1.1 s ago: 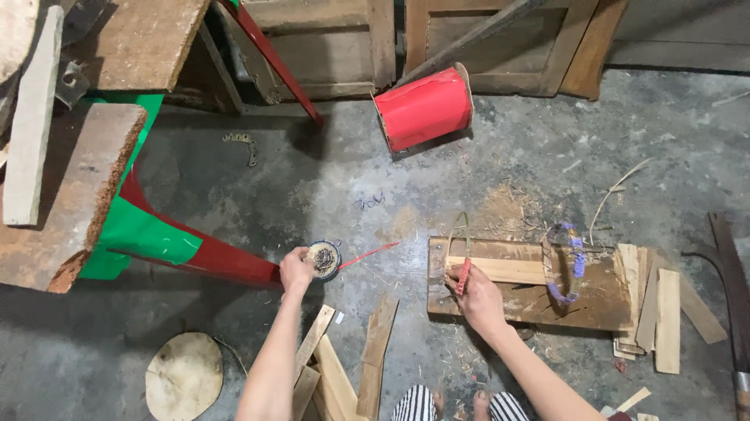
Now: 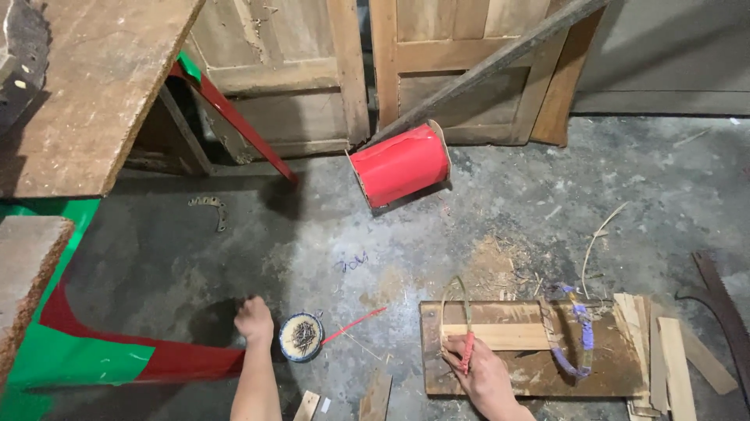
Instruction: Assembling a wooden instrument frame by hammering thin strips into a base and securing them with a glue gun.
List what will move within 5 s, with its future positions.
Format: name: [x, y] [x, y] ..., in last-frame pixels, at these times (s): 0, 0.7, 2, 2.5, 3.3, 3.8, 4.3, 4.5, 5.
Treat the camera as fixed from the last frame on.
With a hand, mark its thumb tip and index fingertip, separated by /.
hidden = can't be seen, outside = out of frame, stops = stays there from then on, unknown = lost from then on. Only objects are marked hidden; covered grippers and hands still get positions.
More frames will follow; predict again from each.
small metal nail: hidden [378, 311] [445, 333] [446, 331] [442, 334] [423, 329] [407, 328] [414, 329] [435, 334]
left hand: [253, 304]/[255, 308] [372, 316]/[377, 310] [443, 341]/[443, 329] [444, 344]/[444, 328] [441, 344]/[444, 335] [421, 333]/[422, 326] [405, 329]/[407, 323] [411, 333]/[412, 325] [429, 340]/[431, 329]

